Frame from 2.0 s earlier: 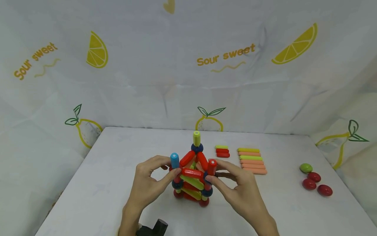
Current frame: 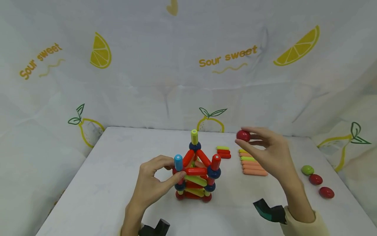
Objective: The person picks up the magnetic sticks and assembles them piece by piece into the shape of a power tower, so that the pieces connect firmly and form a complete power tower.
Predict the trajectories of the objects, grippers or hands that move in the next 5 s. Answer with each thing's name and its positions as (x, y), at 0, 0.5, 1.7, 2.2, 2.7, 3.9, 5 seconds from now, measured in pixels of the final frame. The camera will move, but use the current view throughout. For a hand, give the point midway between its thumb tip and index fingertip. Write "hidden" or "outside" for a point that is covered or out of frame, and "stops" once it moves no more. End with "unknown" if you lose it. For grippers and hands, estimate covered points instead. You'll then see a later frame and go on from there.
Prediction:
red magnetic ball: (243, 136) (195, 125) stops
red magnetic ball: (326, 193) (326, 193) (326, 193) (326, 193) (326, 191) (252, 135) (220, 152)
right hand: (245, 139) (197, 127) (250, 126) (312, 165) (330, 193) (253, 140) (244, 150)

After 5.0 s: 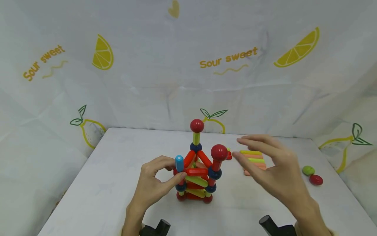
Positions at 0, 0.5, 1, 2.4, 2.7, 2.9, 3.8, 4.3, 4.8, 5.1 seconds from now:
multicolored magnetic tower: (197, 176) (197, 175) (197, 175) (194, 180) (189, 183) (189, 183) (197, 174) stops
red magnetic ball: (316, 180) (316, 180) (316, 179) (187, 153) (176, 154) stops
long peach magnetic stick: (248, 173) (248, 173) (248, 173) (248, 173) (248, 173) (248, 173) (253, 173) (251, 176) (239, 125) (208, 122)
right hand: (244, 151) (313, 152) (323, 174) (192, 161) (177, 158) (177, 158) (255, 174) (252, 179) (239, 132) (210, 126)

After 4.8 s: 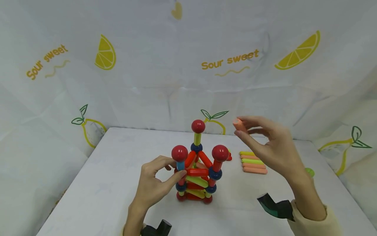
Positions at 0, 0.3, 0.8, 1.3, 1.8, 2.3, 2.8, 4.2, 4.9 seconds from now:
red magnetic ball: (198, 127) (198, 127) (198, 127) (198, 127) (198, 127) (198, 127) (204, 129) (223, 147) (227, 161)
red magnetic ball: (220, 153) (220, 153) (220, 153) (220, 153) (220, 153) (220, 153) (207, 163) (186, 164) (182, 155)
red magnetic ball: (180, 153) (180, 153) (180, 153) (180, 153) (180, 153) (180, 153) (171, 145) (187, 132) (203, 131)
long peach magnetic stick: (240, 126) (210, 123) (193, 134) (195, 149) (196, 163) (200, 165) (188, 163) (187, 148) (195, 152)
long peach magnetic stick: (254, 170) (254, 170) (254, 170) (254, 170) (254, 170) (254, 170) (254, 170) (249, 174) (252, 128)
left hand: (187, 169) (187, 168) (187, 169) (187, 168) (187, 169) (191, 171) (179, 163) (192, 167) (192, 173)
right hand: (240, 133) (212, 126) (192, 138) (193, 152) (195, 164) (218, 141) (240, 145) (248, 174) (245, 126)

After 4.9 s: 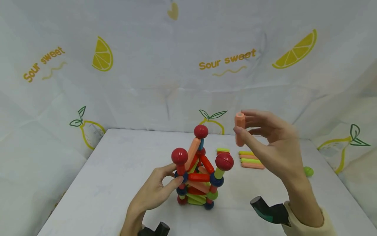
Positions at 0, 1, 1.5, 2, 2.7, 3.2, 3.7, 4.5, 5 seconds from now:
multicolored magnetic tower: (199, 176) (198, 179) (197, 180) (197, 180) (197, 180) (196, 176) (187, 171) stops
red magnetic ball: (224, 161) (220, 161) (220, 161) (220, 161) (220, 161) (222, 160) (194, 162) (194, 163) (189, 166)
red magnetic ball: (180, 156) (180, 156) (180, 156) (180, 156) (180, 156) (177, 154) (168, 137) (168, 137) (172, 135)
long peach magnetic stick: (192, 153) (192, 149) (192, 149) (192, 149) (192, 149) (192, 149) (187, 143) (188, 143) (191, 145)
long peach magnetic stick: (240, 129) (199, 157) (199, 164) (198, 165) (197, 167) (198, 170) (179, 158) (180, 158) (178, 154)
left hand: (190, 174) (186, 169) (187, 169) (187, 168) (189, 173) (188, 173) (171, 157) (188, 164) (190, 165)
right hand: (242, 126) (197, 157) (197, 167) (197, 168) (196, 169) (211, 156) (233, 147) (253, 157) (254, 169)

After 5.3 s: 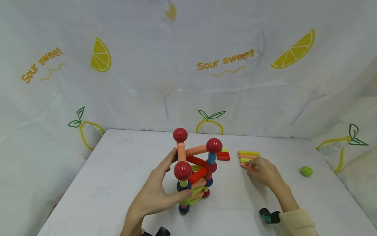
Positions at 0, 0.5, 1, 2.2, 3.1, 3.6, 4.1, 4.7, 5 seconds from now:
multicolored magnetic tower: (195, 174) (200, 179) (200, 179) (199, 180) (198, 181) (198, 183) (198, 183) (199, 179) (196, 177)
red magnetic ball: (183, 170) (181, 169) (180, 165) (180, 163) (180, 163) (180, 163) (180, 163) (180, 163) (177, 156)
red magnetic ball: (180, 135) (197, 136) (200, 135) (200, 135) (200, 135) (200, 135) (200, 135) (200, 135) (204, 136)
red magnetic ball: (214, 146) (225, 160) (224, 162) (222, 163) (222, 163) (222, 163) (222, 163) (222, 163) (218, 168)
long peach magnetic stick: (196, 150) (207, 158) stops
long peach magnetic stick: (181, 152) (192, 156) (193, 156) (193, 153) stops
long peach magnetic stick: (248, 167) (247, 169) (241, 149) (207, 147) (201, 163) (201, 169) (200, 171) (200, 172) (196, 171)
left hand: (190, 168) (195, 181) (193, 181) (188, 176) (188, 177) (188, 177) (189, 177) (194, 179) (189, 174)
right hand: (251, 170) (249, 171) (243, 150) (208, 146) (199, 162) (200, 171) (200, 173) (223, 143) (236, 137)

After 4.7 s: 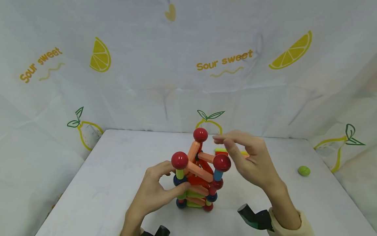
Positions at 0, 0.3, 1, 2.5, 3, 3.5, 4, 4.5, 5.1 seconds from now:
multicolored magnetic tower: (198, 178) (196, 177) (190, 174) (188, 174) (192, 175) (203, 180) (204, 180) (202, 184) (202, 185)
red magnetic ball: (180, 161) (177, 155) (172, 147) (170, 140) (176, 139) (197, 137) (199, 137) (206, 138) (206, 139)
red magnetic ball: (200, 135) (204, 135) (205, 135) (205, 137) (212, 144) (227, 160) (228, 160) (229, 168) (229, 172)
red magnetic ball: (221, 163) (217, 166) (207, 167) (193, 168) (190, 172) (189, 171) (188, 169) (185, 167) (185, 166)
long peach magnetic stick: (206, 157) (205, 158) (203, 157) (201, 159) (203, 166) (208, 175) (208, 175) (206, 178) (204, 178)
long peach magnetic stick: (193, 151) (193, 151) (191, 148) (190, 148) (194, 151) (209, 159) (210, 158) hidden hidden
long peach magnetic stick: (200, 172) (196, 171) (188, 167) (180, 163) (181, 160) (194, 154) (195, 154) (199, 150) (199, 153)
short red magnetic stick: hidden (224, 158) (224, 158) (222, 158) (222, 162) (223, 151) (225, 128) (206, 161) (207, 166)
left hand: (193, 179) (188, 173) (184, 167) (189, 165) (189, 167) (192, 172) (203, 181) stops
right hand: (222, 142) (235, 137) (247, 161) (231, 159) (225, 163) (227, 156) (226, 132) (206, 164) (206, 172)

